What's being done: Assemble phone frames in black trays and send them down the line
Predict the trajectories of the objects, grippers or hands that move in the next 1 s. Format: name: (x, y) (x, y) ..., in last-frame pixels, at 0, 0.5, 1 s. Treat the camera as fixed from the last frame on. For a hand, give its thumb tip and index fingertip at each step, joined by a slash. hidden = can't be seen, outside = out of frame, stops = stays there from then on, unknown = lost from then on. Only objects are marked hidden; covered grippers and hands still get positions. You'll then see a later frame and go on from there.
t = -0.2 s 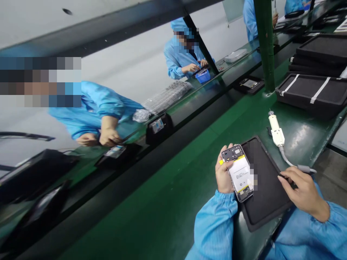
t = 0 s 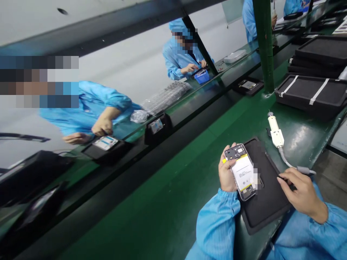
smartphone frame with yellow tab: (242, 172) (248, 173) (254, 175)
left hand: (235, 160)/(229, 146) (230, 165)/(216, 151) (250, 165)/(248, 152)
right hand: (281, 179)/(278, 178) (281, 179)/(278, 179) (281, 178)/(277, 168)

